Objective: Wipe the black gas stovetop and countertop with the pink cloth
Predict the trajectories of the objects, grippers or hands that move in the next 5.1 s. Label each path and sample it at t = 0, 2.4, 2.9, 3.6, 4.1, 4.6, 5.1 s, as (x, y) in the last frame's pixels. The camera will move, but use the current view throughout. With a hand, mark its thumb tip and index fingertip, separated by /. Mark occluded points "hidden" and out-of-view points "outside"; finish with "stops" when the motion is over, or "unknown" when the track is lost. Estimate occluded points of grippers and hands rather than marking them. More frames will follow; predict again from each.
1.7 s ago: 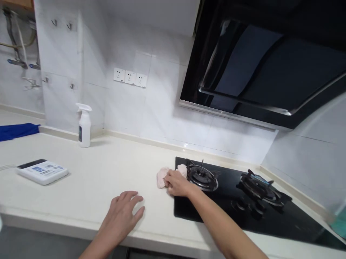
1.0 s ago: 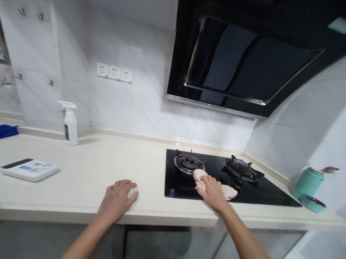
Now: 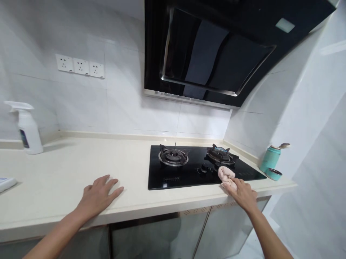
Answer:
pink cloth: (227, 177) (220, 222) hidden hidden (102, 256) outside (208, 224)
right hand: (224, 183)/(227, 180) (225, 208)/(222, 208) unknown

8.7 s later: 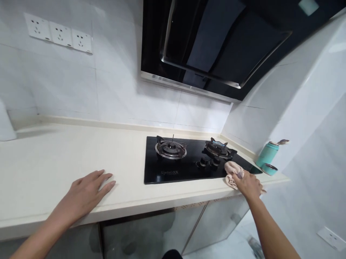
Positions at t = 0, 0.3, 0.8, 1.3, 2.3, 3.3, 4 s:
pink cloth: (236, 176) (209, 182) (121, 201) (211, 193) (123, 209) outside (84, 189)
left hand: (110, 185)/(112, 177) (110, 185)/(114, 178) (105, 181)/(111, 176) (110, 183)/(113, 179) (116, 232)/(130, 191) outside (73, 203)/(81, 186)
right hand: (233, 175)/(242, 174) (205, 177)/(213, 175) (112, 221)/(121, 189) (215, 205)/(213, 185) (177, 177)/(177, 172) (180, 186)/(180, 176) (177, 184)/(178, 176)

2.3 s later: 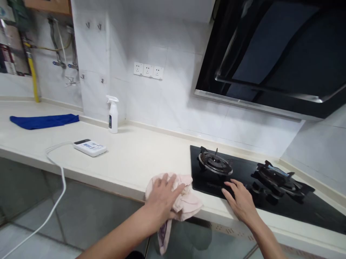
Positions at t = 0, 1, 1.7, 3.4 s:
pink cloth: (176, 199) (110, 179) (155, 172) (192, 208)
left hand: (170, 216)/(182, 186) (112, 174)/(112, 164) (150, 179)/(153, 169) (197, 227)/(199, 214)
right hand: (224, 189)/(223, 184) (225, 200)/(224, 190) (222, 197)/(223, 190) (224, 200)/(225, 191)

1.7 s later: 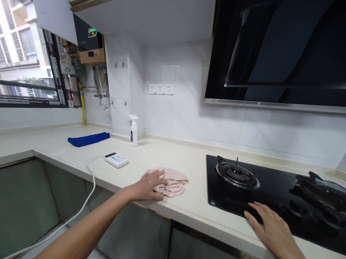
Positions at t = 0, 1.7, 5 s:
pink cloth: (169, 182) (209, 225) (154, 158)
left hand: (164, 189)/(167, 179) (217, 247)/(217, 232) (161, 160)/(162, 158)
right hand: (247, 215)/(248, 206) (250, 220)/(252, 208) (256, 221)/(250, 211)

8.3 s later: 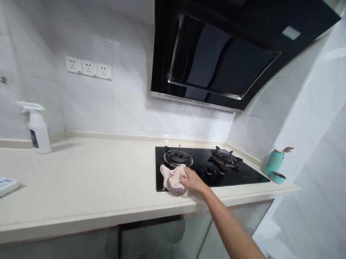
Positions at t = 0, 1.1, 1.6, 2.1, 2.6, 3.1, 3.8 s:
pink cloth: (175, 180) (142, 217) (141, 177) (143, 207) (232, 186) (195, 176) (164, 188)
right hand: (181, 181)/(178, 174) (146, 225)/(143, 198) (137, 179)/(140, 169) (146, 232)/(145, 203) (234, 189)/(234, 188) (200, 186)/(194, 175) (182, 162)/(183, 160)

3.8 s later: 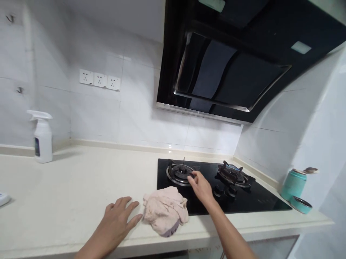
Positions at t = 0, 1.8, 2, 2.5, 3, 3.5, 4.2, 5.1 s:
pink cloth: (165, 210) (165, 210) (165, 210) (163, 209) (200, 176) (199, 183) (187, 182) (200, 197)
black burner grate: (182, 172) (198, 163) (198, 162) (194, 160) stops
right hand: (187, 179)/(188, 176) (202, 168)/(205, 169) (203, 165)/(205, 165) (158, 216)/(155, 206) (198, 168)/(199, 167) (194, 175)/(196, 177) (192, 160)/(191, 165) (191, 184)/(196, 179)

